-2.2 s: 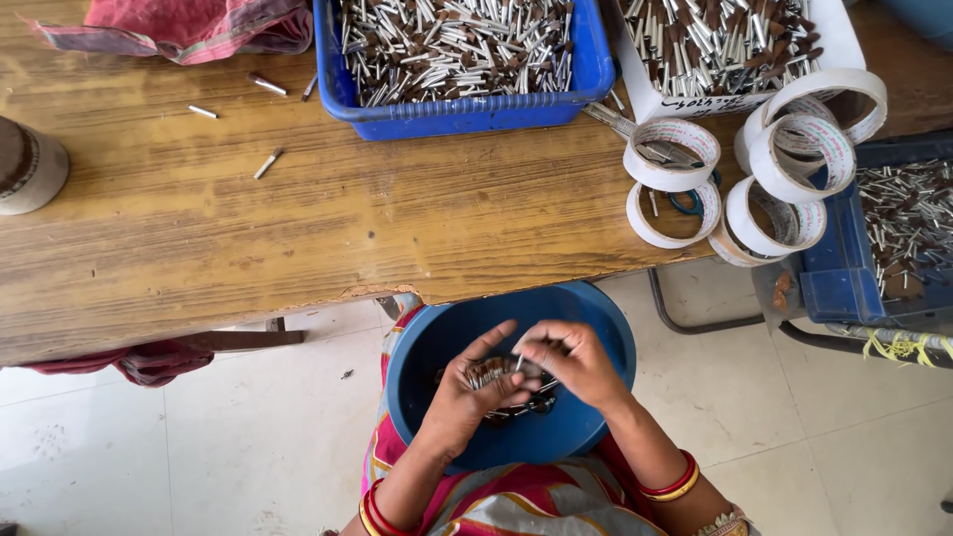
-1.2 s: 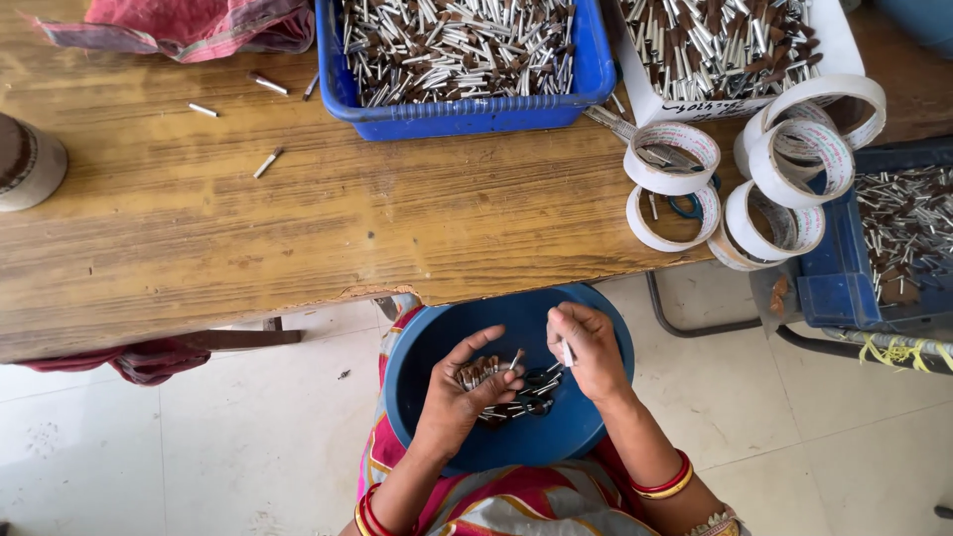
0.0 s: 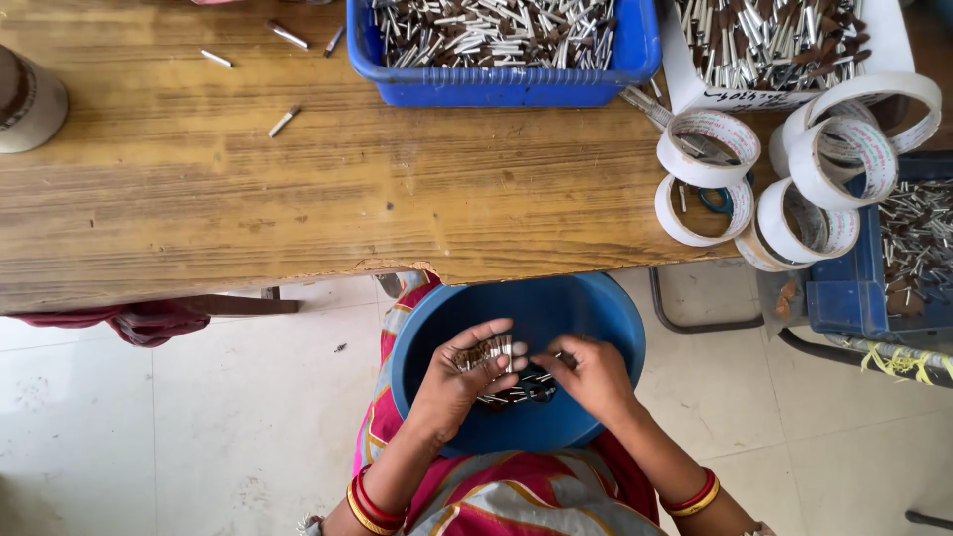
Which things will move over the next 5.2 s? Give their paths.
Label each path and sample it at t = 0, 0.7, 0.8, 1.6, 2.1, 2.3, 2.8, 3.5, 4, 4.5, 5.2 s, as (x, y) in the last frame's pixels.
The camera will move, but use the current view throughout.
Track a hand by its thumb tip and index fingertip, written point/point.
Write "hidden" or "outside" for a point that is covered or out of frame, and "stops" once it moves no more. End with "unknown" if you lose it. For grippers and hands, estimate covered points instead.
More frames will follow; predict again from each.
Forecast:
bunch of brush tips with silver ferrules: (485, 354) (492, 357) (493, 361) (490, 363) (489, 360) (481, 360) (487, 361) (478, 362) (466, 357) (460, 350) (491, 360)
single brown-bristled brush tip: hidden hidden hidden hidden hidden hidden hidden (514, 338) (498, 336) (253, 20) (253, 20)
left hand: (502, 358)/(507, 325) (512, 370)/(506, 311) (512, 370)/(506, 309) (517, 368)/(509, 311) (519, 368)/(510, 313) (511, 361)/(503, 311) (511, 361)/(509, 320) (507, 351)/(515, 352) (496, 345)/(506, 338) (480, 348)/(476, 307) (515, 365)/(503, 300)
right hand: (541, 356)/(550, 359) (552, 326)/(544, 339) (529, 336)/(520, 340) (516, 344)/(510, 347) (525, 342)/(517, 340) (516, 349)/(511, 341) (527, 334)/(523, 335) (533, 341)/(506, 317) (508, 329)/(494, 314) (423, 242)/(413, 229) (546, 324)/(543, 337)

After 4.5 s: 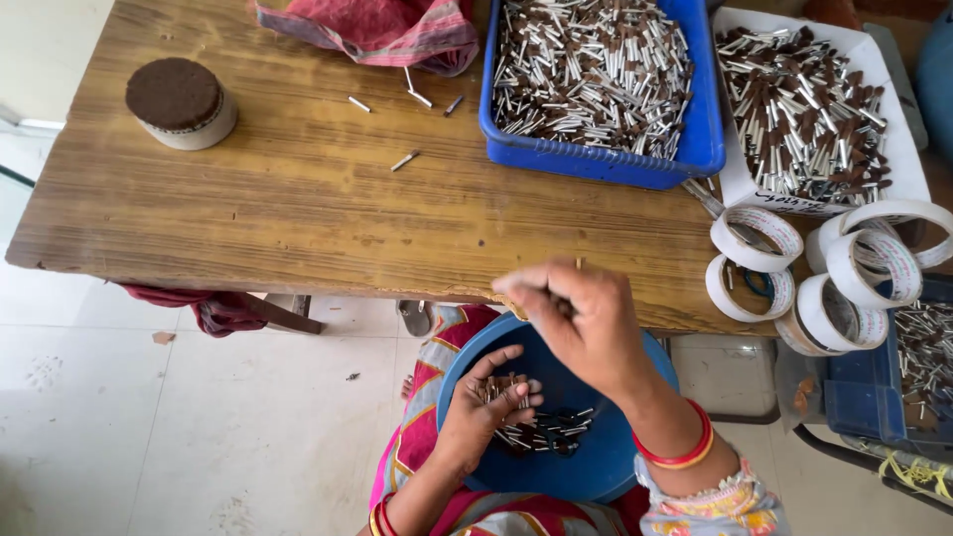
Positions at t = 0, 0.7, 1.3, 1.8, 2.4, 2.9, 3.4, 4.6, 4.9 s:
bunch of brush tips with silver ferrules: (503, 390) (532, 403) (518, 394) (531, 407) (538, 401) (536, 405) (520, 407) (528, 410) (535, 405)
left hand: (524, 390)/(521, 353) (557, 410)/(547, 350) (536, 393)/(530, 372) (561, 417)/(551, 368) (560, 413)/(549, 356) (566, 416)/(553, 356) (552, 405)/(557, 402) (544, 406)/(542, 374) (556, 413)/(546, 358)
right hand: (521, 277)/(511, 266) (583, 379)/(578, 391) (591, 370)/(579, 381) (572, 392)/(567, 393) (582, 382)/(576, 387) (571, 385)/(564, 390) (568, 378)/(561, 383) (572, 380)/(569, 372) (588, 380)/(582, 389)

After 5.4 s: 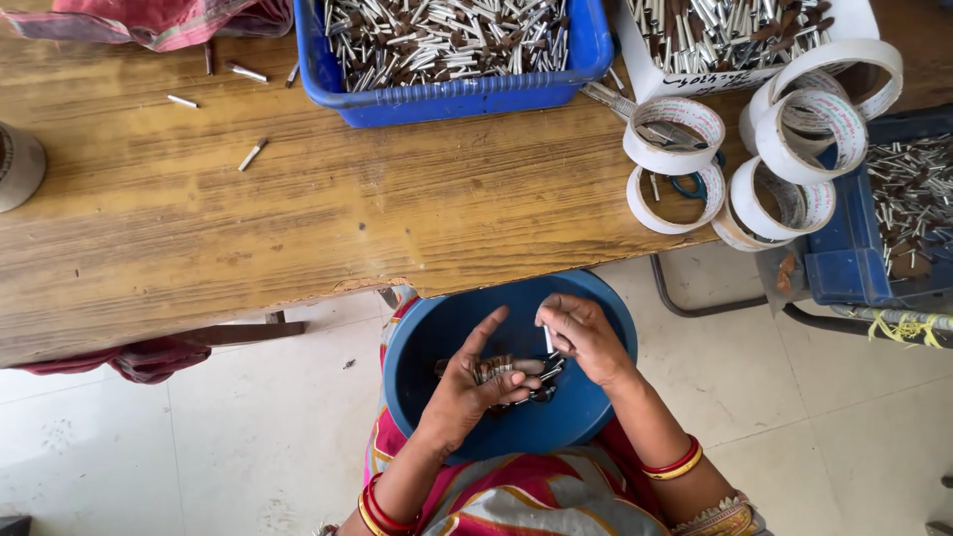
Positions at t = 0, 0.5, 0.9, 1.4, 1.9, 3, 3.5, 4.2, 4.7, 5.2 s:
bunch of brush tips with silver ferrules: (493, 368) (481, 362) (496, 363) (495, 365) (487, 349) (499, 366) (490, 364) hidden hidden hidden
dark-handled scissors: (542, 390) (542, 390) (542, 390) (542, 390) (542, 390) (542, 390) (542, 390) (542, 390) (529, 373) (543, 367)
left hand: (520, 373)/(504, 310) (505, 360)/(494, 316) (517, 371)/(503, 319) (516, 371)/(501, 314) (503, 357)/(491, 316) (510, 373)/(489, 304) (501, 373)/(482, 303) (493, 362)/(467, 302) (482, 347)/(494, 335) (475, 346)/(484, 335)
right hand: (533, 331)/(527, 335) (530, 327)/(524, 339) (533, 345)/(518, 347) (531, 336)/(525, 340) (542, 320)/(536, 330) (525, 332)/(522, 343) (501, 338)/(500, 341) (498, 339)/(494, 336) (534, 373)/(527, 354) (560, 392)/(549, 358)

